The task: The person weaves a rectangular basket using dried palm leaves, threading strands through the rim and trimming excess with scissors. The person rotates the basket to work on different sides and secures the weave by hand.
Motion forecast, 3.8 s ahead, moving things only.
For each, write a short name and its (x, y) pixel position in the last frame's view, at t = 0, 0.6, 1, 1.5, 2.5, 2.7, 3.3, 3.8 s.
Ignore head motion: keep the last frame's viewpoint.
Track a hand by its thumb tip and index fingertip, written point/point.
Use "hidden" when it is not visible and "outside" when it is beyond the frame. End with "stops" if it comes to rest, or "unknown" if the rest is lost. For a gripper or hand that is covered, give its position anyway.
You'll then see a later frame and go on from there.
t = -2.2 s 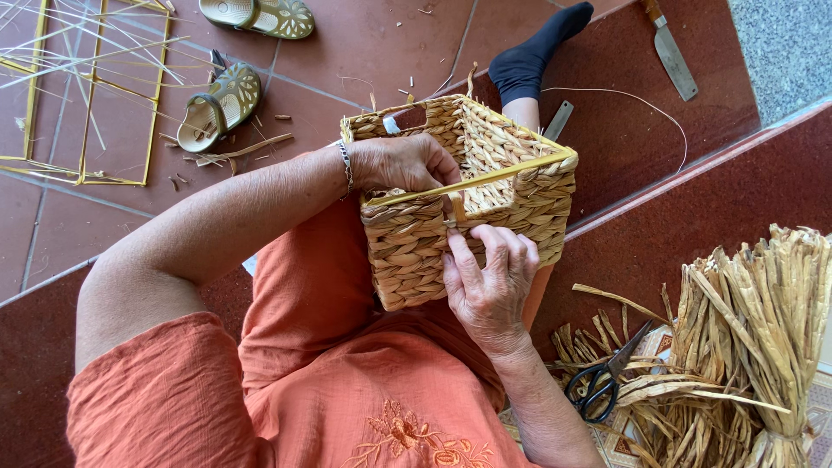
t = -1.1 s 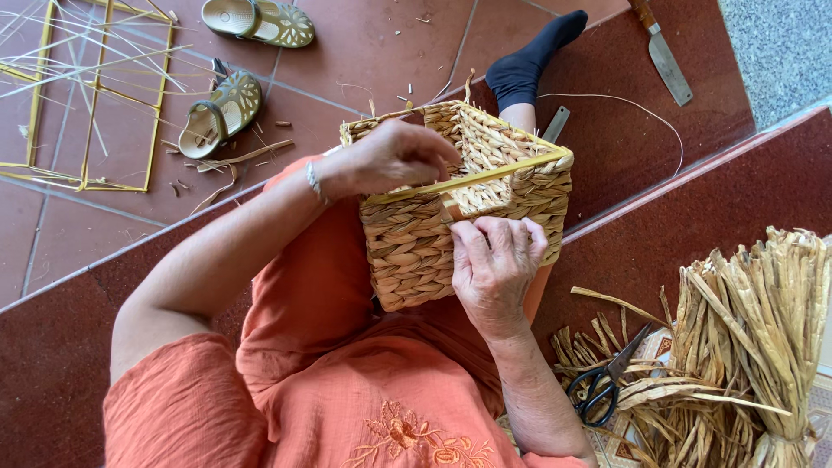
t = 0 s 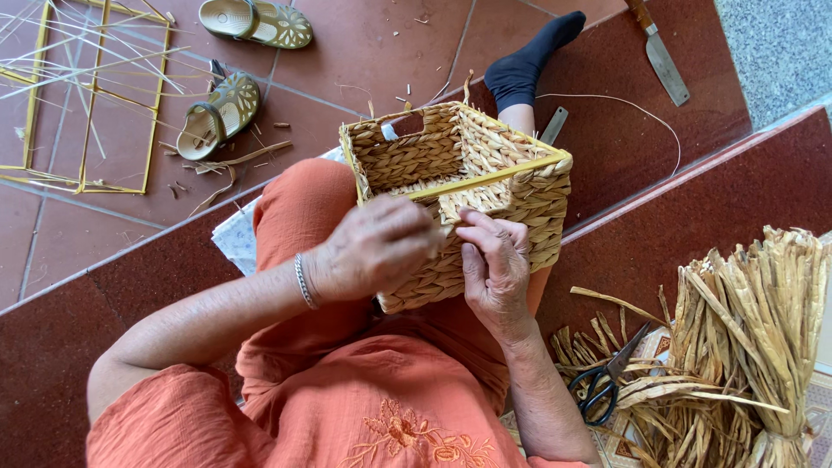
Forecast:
short dried leaf strand: (450, 224) (449, 189) (449, 196) (454, 195) (446, 213) stops
left hand: (430, 252)/(434, 241) (437, 182)/(454, 173) (444, 203)/(471, 193) (445, 200)/(463, 193) (436, 202)/(448, 200) (439, 208)/(449, 207) (432, 217)/(454, 216) (430, 213)/(453, 209)
right hand: (460, 241)/(459, 225) (427, 246)/(449, 209) (419, 227)/(451, 218) (418, 224)/(450, 212) (436, 258)/(447, 233) (435, 258)/(446, 234) (435, 256)/(450, 235) (439, 237)/(447, 229)

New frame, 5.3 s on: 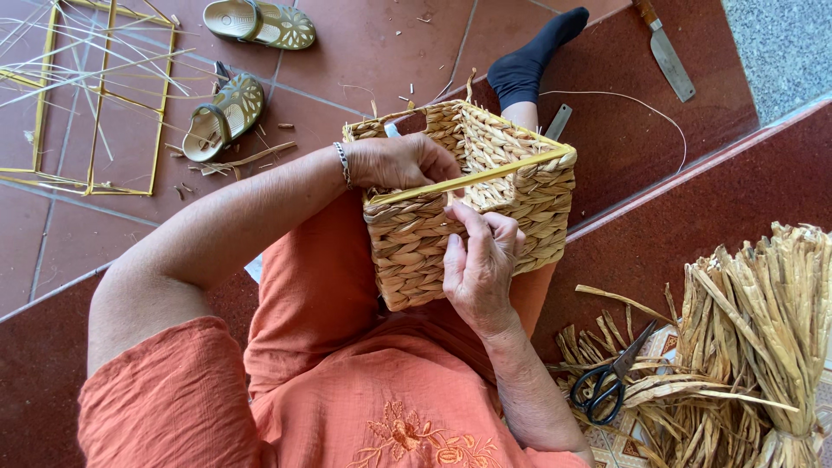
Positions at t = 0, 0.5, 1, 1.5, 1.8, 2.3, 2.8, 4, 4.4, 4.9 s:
short dried leaf strand: (451, 203) (444, 212) (448, 211) (446, 211) (443, 210) (442, 210) (441, 211) (447, 224) (428, 239) (421, 241)
left hand: (445, 203)/(462, 196) (428, 221)/(446, 212) (438, 203)/(452, 201) (432, 211)/(452, 205) (431, 214)/(448, 209) (427, 222)/(449, 216) (427, 221)/(449, 218) (427, 213)/(452, 212) (450, 200)/(462, 204) (412, 239)/(421, 218)
right hand: (452, 237)/(456, 207) (452, 254)/(437, 231) (451, 257)/(436, 234) (451, 257)/(436, 234) (451, 257)/(438, 234) (451, 257)/(438, 234) (452, 257)/(439, 234) (432, 232)/(441, 234) (408, 274)/(416, 268) (422, 246)/(430, 241)

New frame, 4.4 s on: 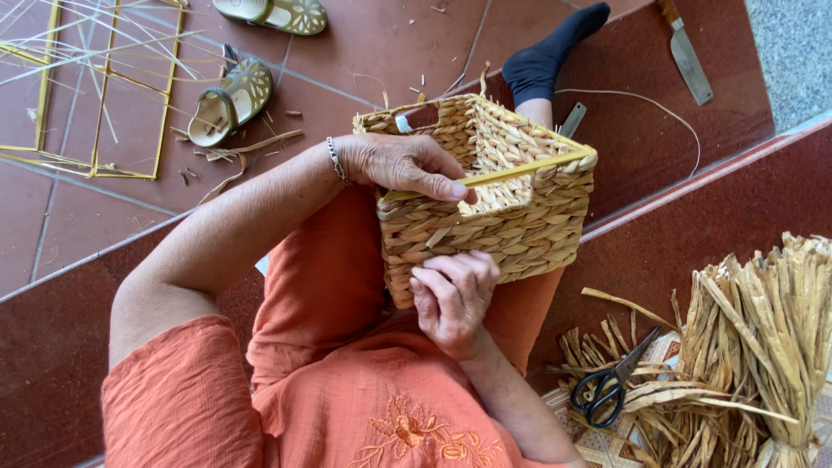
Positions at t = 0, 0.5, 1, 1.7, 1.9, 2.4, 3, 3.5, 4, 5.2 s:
woven rectangular basket: (476, 198) (476, 197) (472, 203) (425, 206) (435, 205) (474, 213) (474, 204) (478, 197) (478, 197) (461, 207)
black-handled scissors: (614, 377) (614, 377) (614, 377) (614, 377) (621, 377) (644, 390) (512, 321) (507, 300) (499, 297) (566, 336)
short dried leaf strand: (438, 238) (431, 240) (428, 235) (419, 222) (416, 218) (409, 207) (419, 209) (420, 211) (418, 212) hidden
left hand: (462, 199)/(472, 203) (422, 237)/(430, 215) (423, 230)/(425, 212) (392, 165)/(382, 159) (414, 145)/(402, 139) (402, 222)/(393, 196) (403, 215)/(402, 212) (407, 219)/(408, 213) (405, 220)/(409, 214) (414, 160)/(401, 159)
right hand: (416, 272)/(425, 267) (431, 245)/(440, 241) (552, 311)/(558, 308) (562, 392)/(567, 394) (579, 382)/(600, 382) (618, 378)/(628, 388) (561, 351)/(495, 303) (565, 321)/(492, 300) (536, 314)/(490, 308) (538, 343)/(568, 329)

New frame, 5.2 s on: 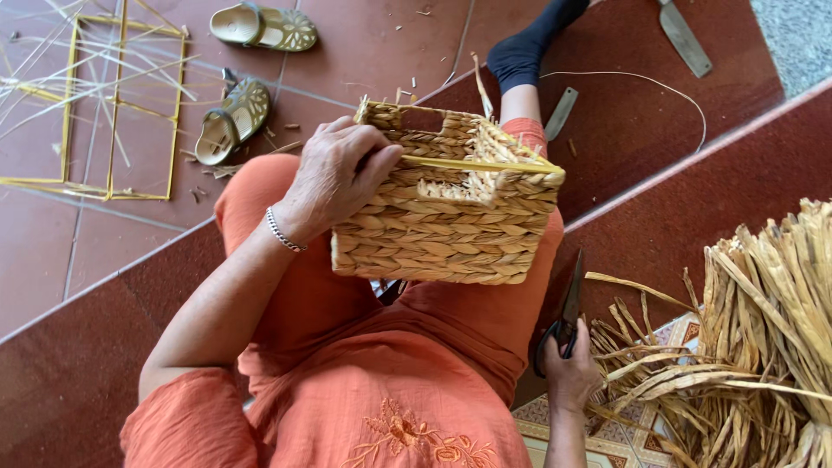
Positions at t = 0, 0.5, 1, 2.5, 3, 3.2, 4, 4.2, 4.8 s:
woven rectangular basket: (446, 195) (423, 212) (419, 214) (412, 212) stops
black-handled scissors: (566, 319) (570, 303) (570, 303) (554, 319) (593, 341) (539, 353) (525, 336) (521, 331) (557, 329)
left hand: (394, 153)/(383, 153) (360, 204)/(342, 212) (363, 215)/(358, 205) (458, 262)/(464, 254) (455, 261)/(462, 252) (455, 259)/(461, 252) (455, 259)/(460, 253) (455, 259)/(460, 253) (430, 247)/(428, 247)
right hand: (549, 333)/(580, 317) (543, 297)/(558, 280) (483, 253)/(521, 224) (527, 349)/(567, 329) (608, 384)/(568, 333) (572, 387)/(510, 343) (548, 362)/(497, 330) (542, 355)/(495, 324) (578, 361)/(546, 325)

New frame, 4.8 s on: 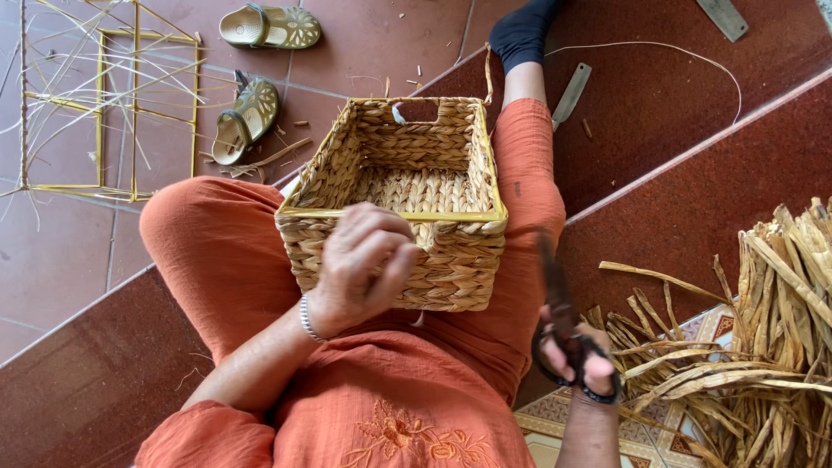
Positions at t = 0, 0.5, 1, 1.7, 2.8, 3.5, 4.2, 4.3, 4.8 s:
woven rectangular basket: (397, 205) (388, 210) (347, 192) (335, 163) (467, 191) (486, 175) (481, 150) (485, 146) (486, 144)
black-handled scissors: (562, 322) (587, 301) (555, 323) stops
long dried leaf strand: hidden hidden hidden hidden (476, 185) (440, 181) (453, 176) (453, 179) (472, 169)
left hand: (417, 239)/(414, 240) (421, 235)/(396, 232) (256, 145)/(247, 182) (155, 146)/(207, 155) (467, 279)/(451, 223) (393, 133)/(409, 130) (451, 215)/(455, 209) (452, 210)/(452, 199) (472, 195)/(490, 153)
right hand: (589, 356)/(556, 319) (573, 316)/(607, 300) (544, 243)/(549, 229) (471, 148)/(475, 125) (485, 302)/(520, 288) (504, 278)/(564, 243) (531, 220)/(571, 160) (524, 217)/(568, 157) (511, 209)/(557, 163)

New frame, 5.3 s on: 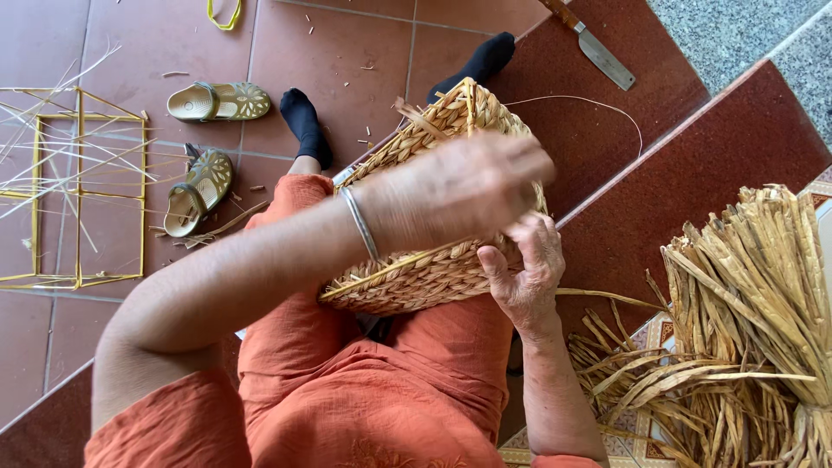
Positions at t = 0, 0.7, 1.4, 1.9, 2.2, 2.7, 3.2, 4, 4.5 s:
long dried leaf strand: (435, 130) (448, 193) (462, 204) (466, 203) (467, 201) (458, 201) (457, 201) (493, 268) (518, 305)
left hand: (506, 194)/(500, 197) (416, 172)/(426, 157) (459, 215)/(469, 201) (467, 230)/(477, 206) (467, 234)/(480, 210) (463, 227)/(475, 201) (466, 229)/(477, 197) (456, 217)/(468, 209) (463, 261)/(468, 231)
right hand: (480, 251)/(502, 219) (467, 253)/(502, 219) (475, 247)/(503, 214) (473, 249)/(517, 213) (473, 249)/(513, 221) (470, 246)/(496, 235) (467, 245)/(484, 244) (531, 305)/(534, 312) (572, 375)/(581, 382)

